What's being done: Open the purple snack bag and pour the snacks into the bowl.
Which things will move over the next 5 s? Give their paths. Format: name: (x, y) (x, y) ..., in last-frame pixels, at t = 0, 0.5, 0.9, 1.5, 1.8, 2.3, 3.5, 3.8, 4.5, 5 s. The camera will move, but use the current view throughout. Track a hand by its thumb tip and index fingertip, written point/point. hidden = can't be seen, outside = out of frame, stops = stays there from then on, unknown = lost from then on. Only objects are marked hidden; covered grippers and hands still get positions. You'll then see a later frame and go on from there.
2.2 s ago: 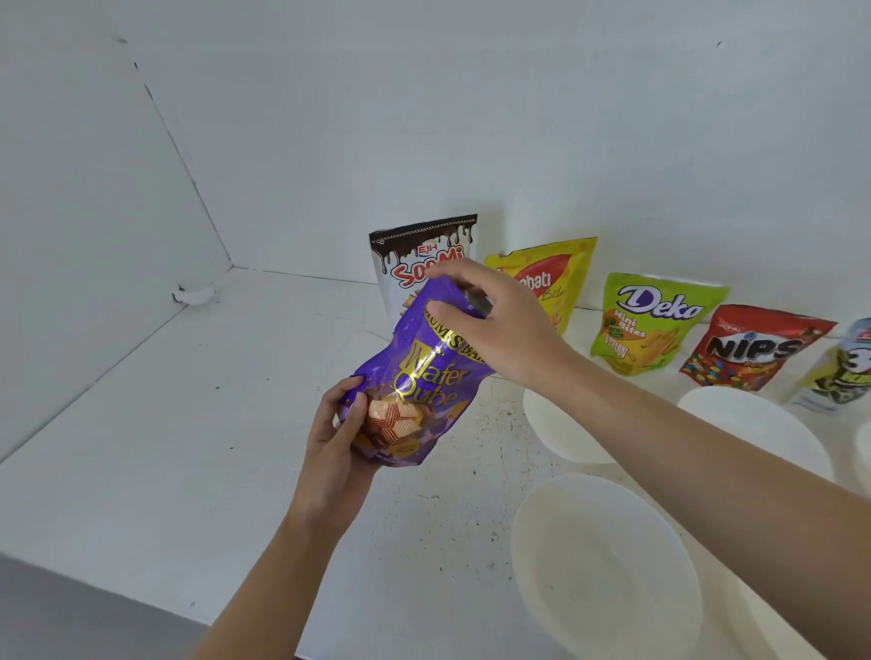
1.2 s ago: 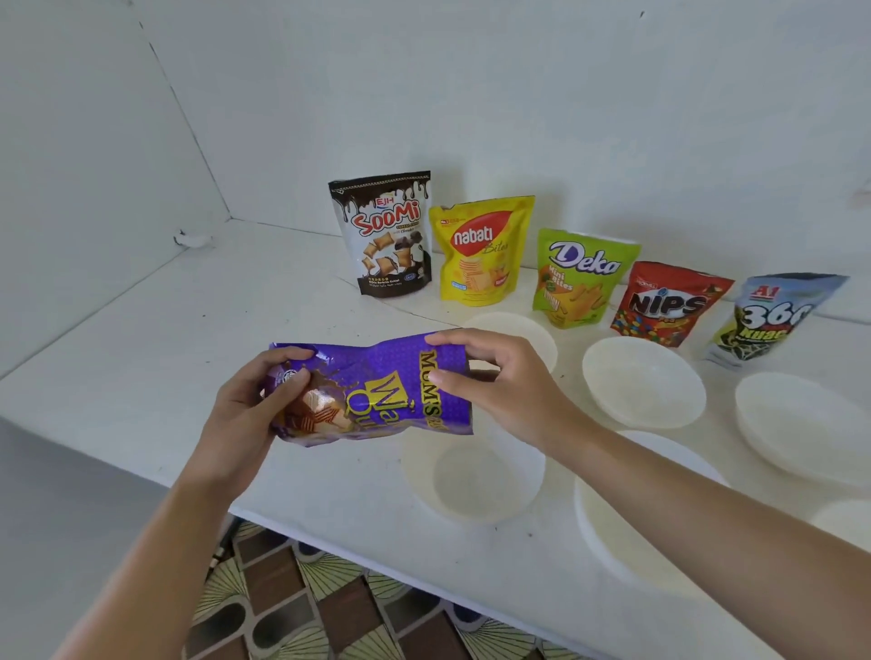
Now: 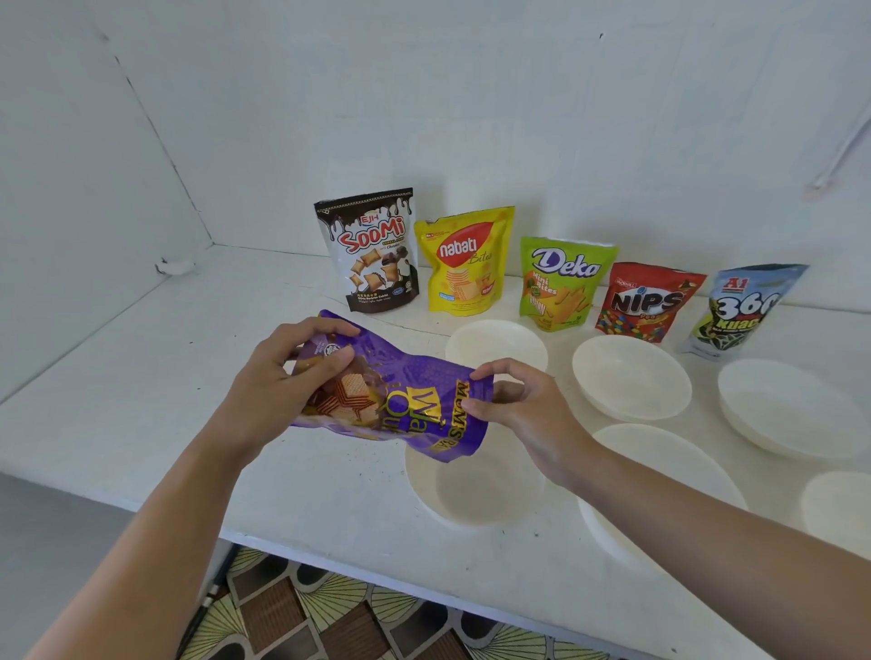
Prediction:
purple Wafer Qube snack bag: (391, 395) (398, 388) (399, 382) (394, 384) (401, 379) (404, 381) (417, 359) (417, 384) (417, 372) (418, 377)
left hand: (343, 346)/(351, 328) (354, 338)/(363, 321) (348, 327)/(357, 313) (336, 339)/(345, 324) (349, 328)/(359, 312) (362, 327)/(371, 310) (385, 297)/(392, 283) (411, 326)/(422, 307) (396, 303)/(402, 290) (405, 312)/(412, 294)
right hand: (463, 402)/(472, 379) (465, 407)/(473, 381) (475, 384)/(482, 369) (468, 385)/(482, 368) (466, 391)/(466, 373) (461, 399)/(469, 381) (483, 377)/(498, 374) (471, 417)/(486, 416) (478, 393)/(493, 392) (476, 401)/(492, 399)

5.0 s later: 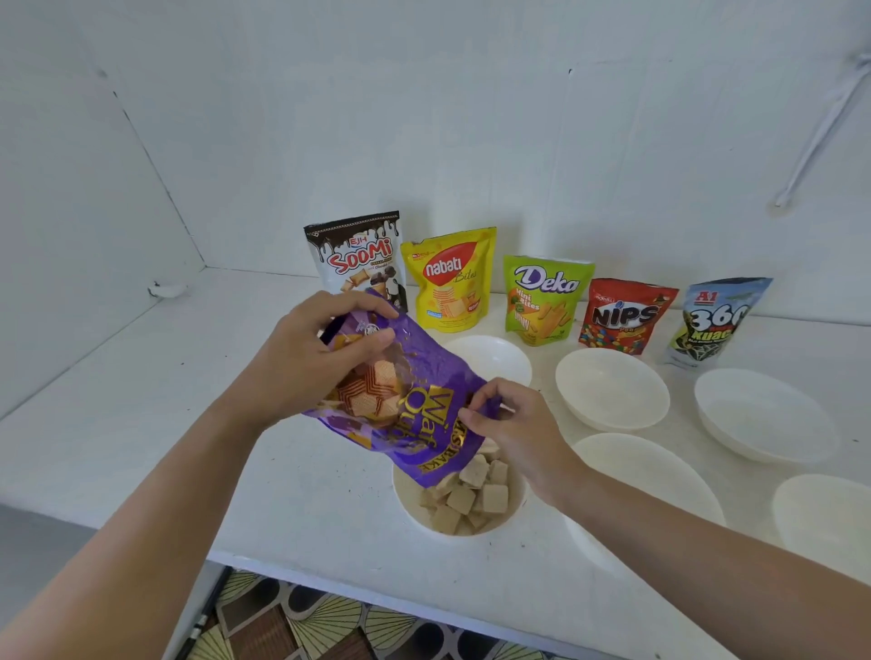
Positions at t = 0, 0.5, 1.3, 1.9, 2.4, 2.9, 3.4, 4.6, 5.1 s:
purple Wafer Qube snack bag: (401, 391) (410, 397) (420, 368) (430, 374) (433, 364) (442, 379) (441, 370) (417, 380) (377, 378)
left hand: (387, 329)/(394, 312) (407, 357)/(411, 315) (430, 332)/(432, 280) (422, 336)/(412, 312) (422, 322)/(418, 299) (425, 326)/(424, 311) (426, 324)/(426, 304) (354, 332)/(351, 343) (316, 374)/(287, 353)
right hand: (459, 414)/(474, 412) (463, 422)/(477, 422) (458, 392)/(472, 384) (458, 383)/(479, 370) (467, 368)/(488, 360) (474, 366)/(499, 366) (479, 356)/(502, 359) (468, 366)/(510, 341) (447, 356)/(447, 350)

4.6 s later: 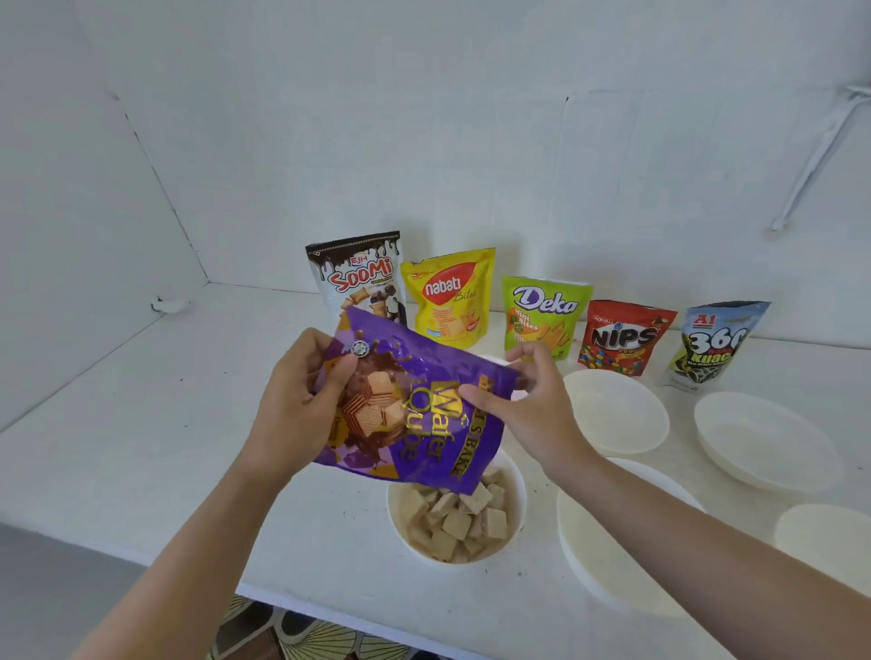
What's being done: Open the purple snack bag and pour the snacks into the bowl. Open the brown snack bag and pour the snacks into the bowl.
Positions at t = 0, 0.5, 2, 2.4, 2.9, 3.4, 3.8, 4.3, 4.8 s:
purple Wafer Qube snack bag: (411, 404) (372, 402) outside outside outside hidden hidden hidden hidden
left hand: (350, 354)/(346, 366) (312, 396)/(283, 374) outside outside outside outside (239, 334)/(211, 375) (318, 256)/(319, 247) (317, 250)/(322, 247)
right hand: (464, 389)/(506, 364) (444, 378)/(443, 372) outside outside outside (52, 528)/(72, 549) (368, 322)/(370, 329) (374, 246)/(373, 250) (365, 241)/(363, 235)

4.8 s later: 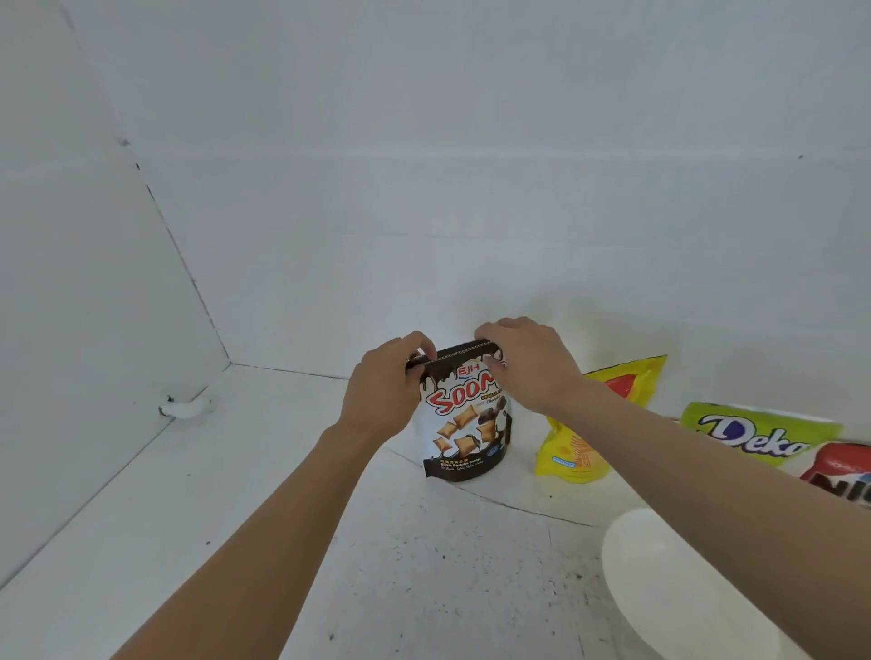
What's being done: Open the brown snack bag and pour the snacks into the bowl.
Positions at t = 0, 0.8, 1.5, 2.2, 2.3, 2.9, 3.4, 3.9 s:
brown and white SooMi snack bag: (463, 412) (491, 610) (530, 658) (527, 657) (527, 657) (528, 655) outside outside
left hand: (419, 362)/(426, 358) (421, 514)/(453, 499) (441, 573)/(487, 558) (461, 596)/(495, 560) (465, 599)/(497, 561) (507, 543)/(512, 567) (554, 575)/(551, 587) (552, 581)/(549, 611)
right hand: (489, 350)/(479, 338) (541, 492)/(519, 493) (564, 564)/(524, 552) (561, 563)/(527, 554) (557, 558)/(528, 551) (529, 546)/(538, 549) (551, 550)/(549, 557) (563, 564)/(565, 575)

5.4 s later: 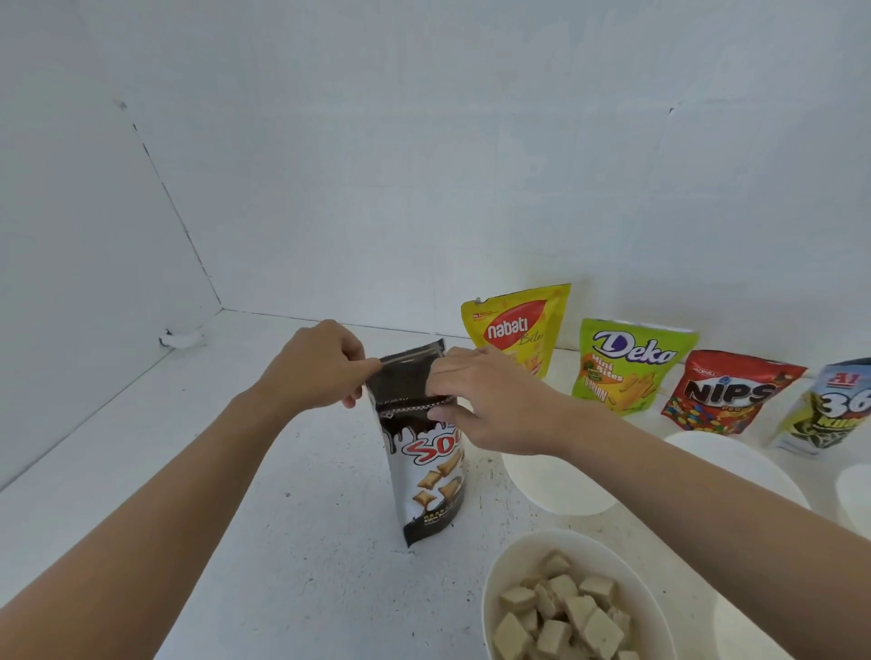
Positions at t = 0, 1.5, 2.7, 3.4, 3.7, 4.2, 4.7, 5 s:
brown and white SooMi snack bag: (423, 446) (430, 450) (502, 385) (472, 375) (468, 378) (479, 386) (486, 388) (493, 377)
left hand: (373, 364)/(360, 389) (406, 491)/(408, 480) (423, 413)/(410, 385) (399, 358)/(383, 342) (404, 353)/(396, 333) (430, 350)/(427, 332) (442, 345)/(439, 325) (448, 332)/(444, 313)
right hand: (426, 407)/(426, 405) (385, 404)/(370, 422) (553, 270)/(529, 269) (548, 315)/(545, 296) (551, 343)/(549, 328) (561, 371)/(568, 359) (568, 381)/(578, 370) (577, 370)/(585, 356)

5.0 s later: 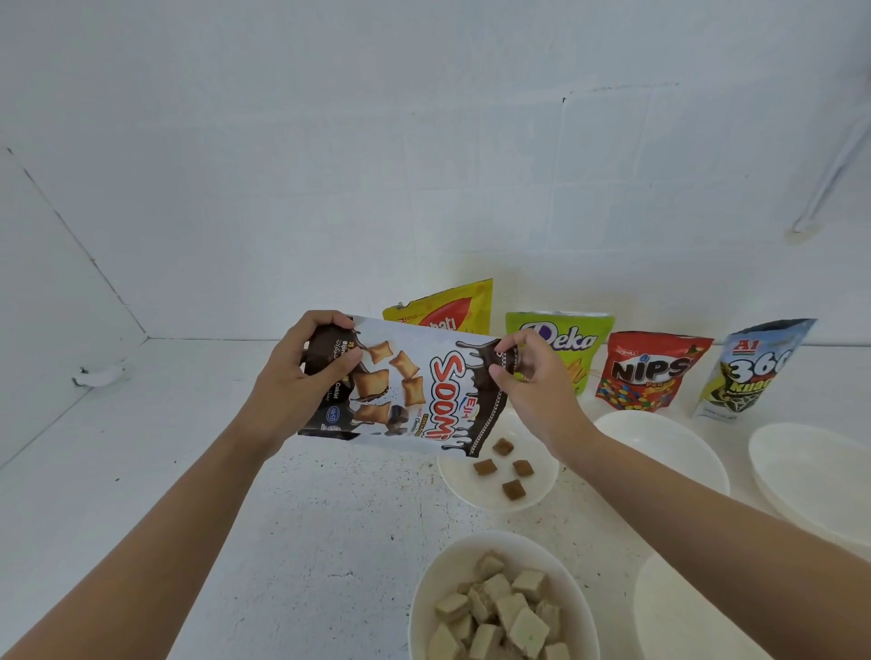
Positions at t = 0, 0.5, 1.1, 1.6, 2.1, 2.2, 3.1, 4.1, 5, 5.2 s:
brown and white SooMi snack bag: (407, 385) (416, 394) (416, 386) (417, 372) (420, 378) (419, 374) (429, 370) (436, 328) (457, 317) (459, 353)
left hand: (353, 345)/(348, 326) (378, 353)/(375, 328) (379, 346)/(380, 319) (373, 322)/(373, 299) (387, 328)/(389, 303) (387, 324)/(388, 299) (408, 317)/(409, 286) (400, 310)/(398, 249) (428, 289)/(422, 266) (432, 319)/(435, 305)
right hand: (495, 367)/(499, 353) (499, 385)/(506, 374) (498, 382)/(505, 373) (507, 361)/(511, 352) (500, 382)/(509, 370) (501, 378)/(511, 366) (510, 377)/(516, 364) (521, 362)/(534, 346) (530, 364)/(541, 353) (528, 391)/(534, 380)

